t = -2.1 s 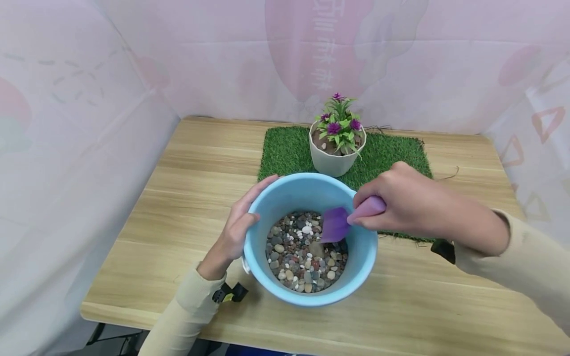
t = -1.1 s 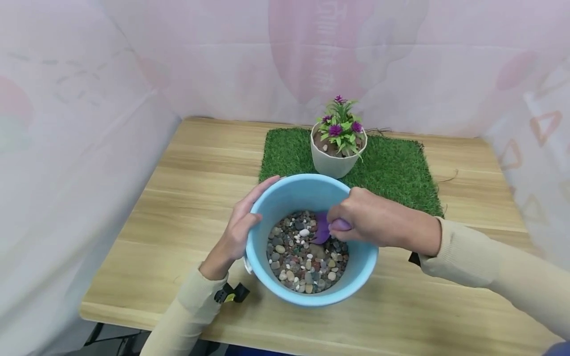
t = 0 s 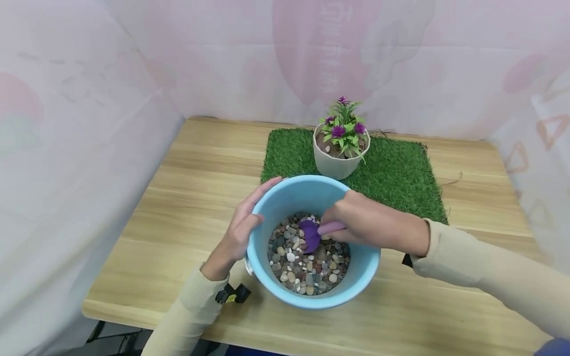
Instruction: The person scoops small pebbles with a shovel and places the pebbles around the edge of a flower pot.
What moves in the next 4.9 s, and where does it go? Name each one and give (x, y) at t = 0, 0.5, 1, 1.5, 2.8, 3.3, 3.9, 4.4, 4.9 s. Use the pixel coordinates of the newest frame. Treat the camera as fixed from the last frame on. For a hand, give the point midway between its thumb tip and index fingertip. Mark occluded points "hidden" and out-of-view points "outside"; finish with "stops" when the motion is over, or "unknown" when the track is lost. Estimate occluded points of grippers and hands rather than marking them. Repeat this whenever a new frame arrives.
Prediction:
purple shovel with pink handle: (321, 230) (315, 234) (311, 241) (320, 240) (323, 232) (341, 227) (360, 219) (376, 210) (388, 205)
scoopful of mixed pebbles: hidden (292, 242) (282, 249) (282, 251) (280, 240) (295, 231) (311, 222) (326, 208) (338, 199)
right hand: (314, 237) (308, 238) (306, 243) (325, 239) (335, 233) (353, 229) (375, 223) (394, 214) (406, 209)

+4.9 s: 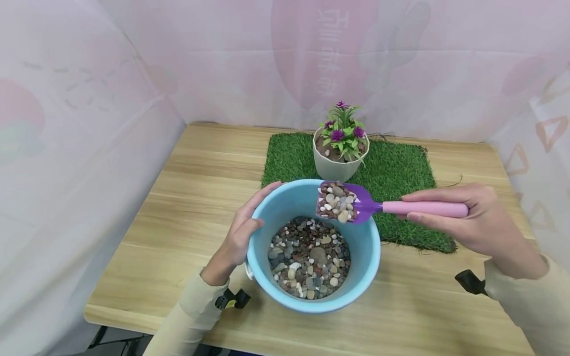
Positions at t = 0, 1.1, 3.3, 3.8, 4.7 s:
purple shovel with pink handle: (387, 207) (410, 192) (414, 158) (406, 153) (394, 140)
scoopful of mixed pebbles: (338, 202) (362, 183) (379, 148) (373, 144) (368, 138)
right hand: (405, 211) (428, 196) (420, 161) (411, 157) (393, 143)

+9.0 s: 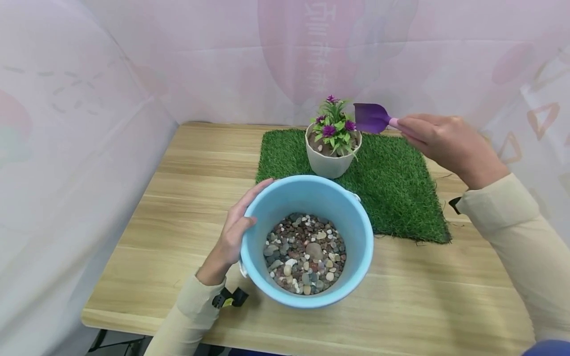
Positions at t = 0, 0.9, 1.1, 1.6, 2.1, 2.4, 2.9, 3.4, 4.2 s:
purple shovel with pink handle: (394, 122) (411, 133) (416, 137) (414, 146) (406, 160) (403, 169) (380, 194) (362, 207) (346, 217)
right hand: (391, 131) (416, 143) (421, 147) (426, 155) (423, 169) (422, 180) (400, 202) (372, 216) (346, 226)

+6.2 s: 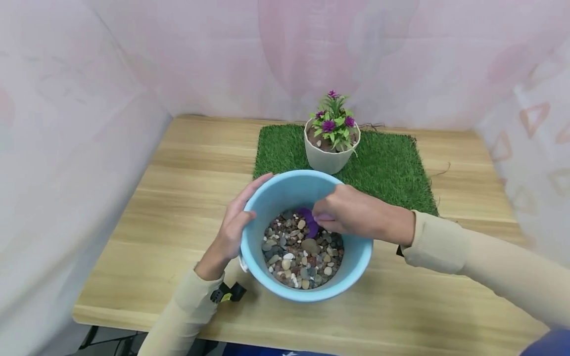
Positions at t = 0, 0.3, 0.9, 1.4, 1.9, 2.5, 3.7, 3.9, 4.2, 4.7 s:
purple shovel with pink handle: (319, 218) (312, 219) (303, 228) (307, 228) (314, 228) (324, 220) (350, 212) (354, 211) (361, 207) (374, 201)
scoopful of mixed pebbles: hidden hidden (274, 239) (272, 240) (272, 243) (279, 232) (305, 216) (309, 214) (315, 209) (326, 200)
right hand: (312, 224) (305, 224) (296, 230) (305, 228) (320, 227) (335, 219) (365, 211) (370, 210) (378, 207) (391, 203)

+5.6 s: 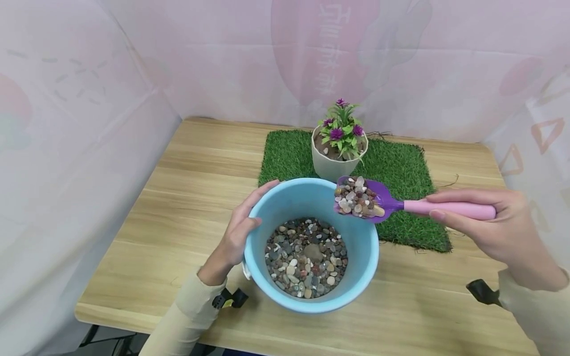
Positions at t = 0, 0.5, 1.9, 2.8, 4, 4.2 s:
purple shovel with pink handle: (408, 206) (418, 197) (422, 171) (418, 154) (410, 144) (408, 143)
scoopful of mixed pebbles: (357, 197) (369, 186) (380, 158) (380, 142) (376, 134) (375, 133)
right hand: (428, 207) (437, 198) (436, 174) (426, 157) (416, 147) (414, 146)

